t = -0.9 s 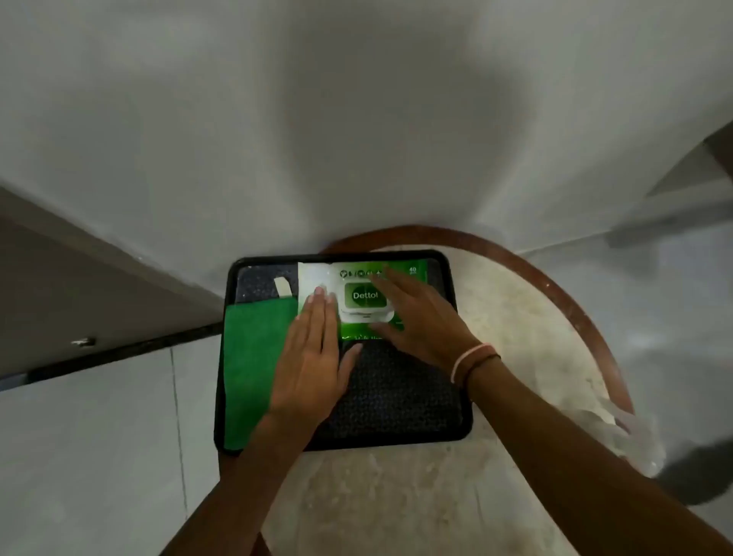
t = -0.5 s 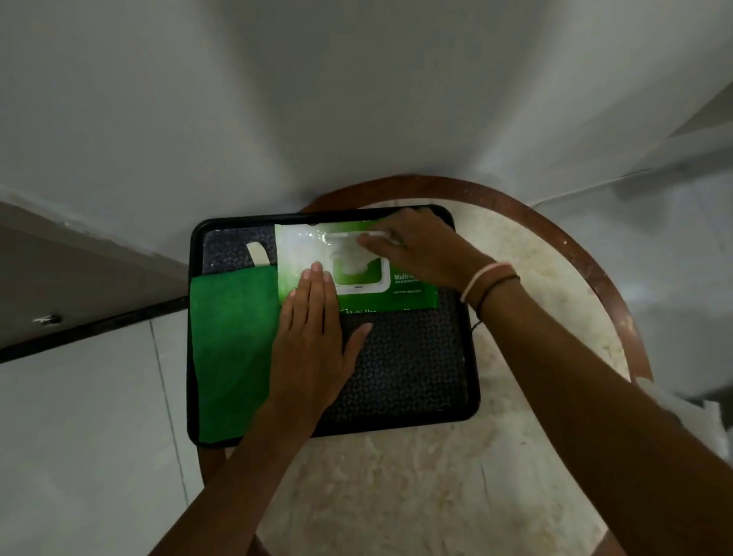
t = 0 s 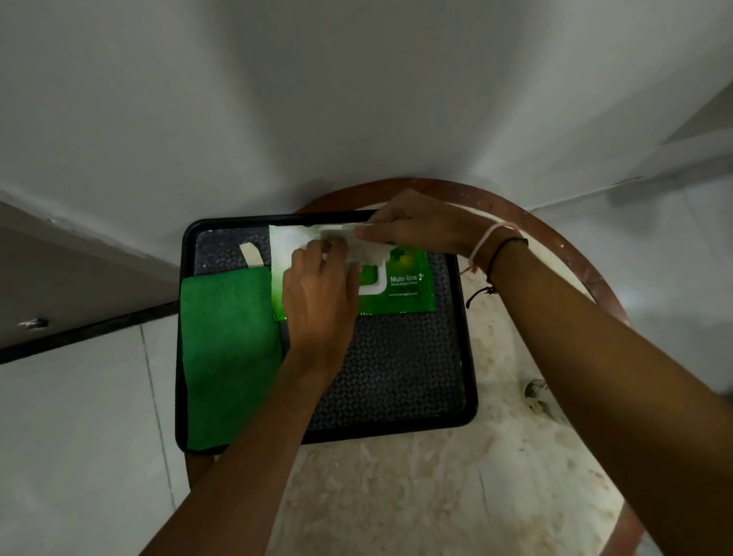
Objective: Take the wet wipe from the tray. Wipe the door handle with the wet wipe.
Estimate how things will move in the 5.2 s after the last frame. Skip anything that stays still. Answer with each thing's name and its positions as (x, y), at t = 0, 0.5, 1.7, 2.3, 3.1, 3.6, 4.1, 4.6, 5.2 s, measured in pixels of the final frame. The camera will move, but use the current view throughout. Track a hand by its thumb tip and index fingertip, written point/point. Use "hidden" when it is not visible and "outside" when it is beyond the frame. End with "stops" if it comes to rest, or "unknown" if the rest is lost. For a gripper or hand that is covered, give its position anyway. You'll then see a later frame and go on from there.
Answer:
white wet wipe: (350, 251) (340, 287) hidden hidden hidden hidden hidden hidden hidden
flip lid of green wet wipes pack: (353, 230) (357, 251) stops
left hand: (347, 265)/(336, 251) (307, 270)/(310, 311) unknown
right hand: (358, 230)/(382, 256) (369, 209)/(368, 204) unknown

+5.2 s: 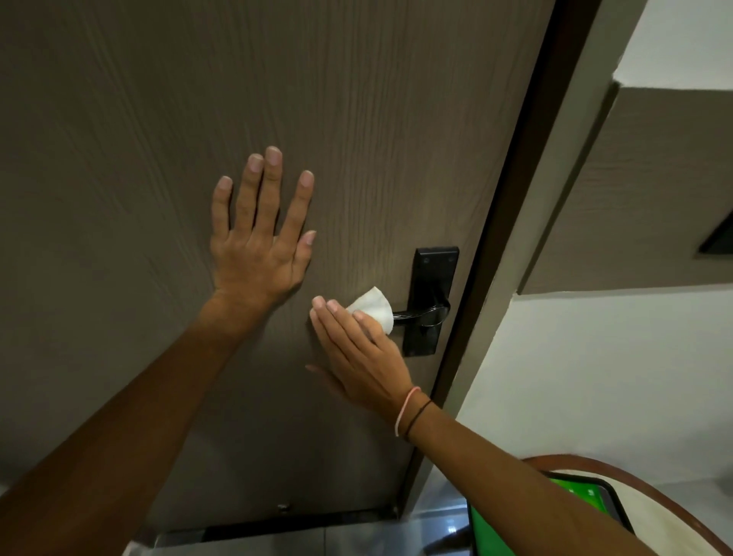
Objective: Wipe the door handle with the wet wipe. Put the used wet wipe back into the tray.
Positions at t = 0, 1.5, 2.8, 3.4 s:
white wet wipe: (369, 312) (421, 321) (378, 366) (683, 525)
left hand: (306, 222)/(296, 170) (306, 223)/(296, 172) (339, 351)/(334, 334) (638, 506)/(637, 494)
right hand: (315, 358)/(322, 305) (399, 349)/(415, 306) (412, 315)/(360, 333) (711, 513)/(682, 491)

